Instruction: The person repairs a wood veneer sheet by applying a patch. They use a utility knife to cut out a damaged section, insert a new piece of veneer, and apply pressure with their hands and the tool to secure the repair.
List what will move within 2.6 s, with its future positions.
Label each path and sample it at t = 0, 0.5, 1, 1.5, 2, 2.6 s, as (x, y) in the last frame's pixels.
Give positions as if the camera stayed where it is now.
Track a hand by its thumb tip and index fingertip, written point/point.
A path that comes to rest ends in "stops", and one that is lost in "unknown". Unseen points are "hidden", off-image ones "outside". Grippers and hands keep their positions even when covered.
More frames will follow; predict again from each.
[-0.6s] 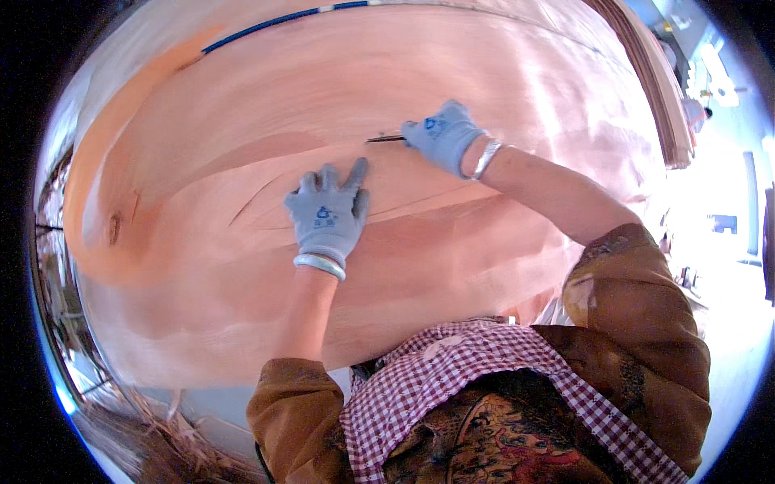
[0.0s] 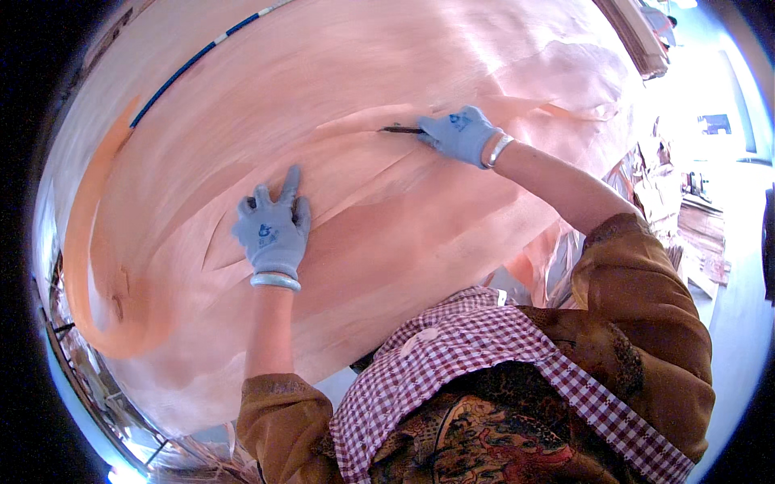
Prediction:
black utility knife: (404, 129) (488, 134) (481, 114) (565, 274) (343, 159) (348, 151)
long curved orange veneer strip: (133, 321) (133, 321) (138, 317) (187, 317) (190, 317) (200, 355)
left hand: (300, 202)/(293, 172) (300, 197)/(293, 166) (295, 200)/(288, 171) (310, 192)/(303, 163) (317, 196)/(298, 164) (407, 395)/(402, 366)
right hand: (424, 136)/(427, 130) (492, 144)/(483, 126) (489, 130)/(487, 121) (563, 284)/(562, 272) (353, 184)/(362, 174) (365, 174)/(368, 169)

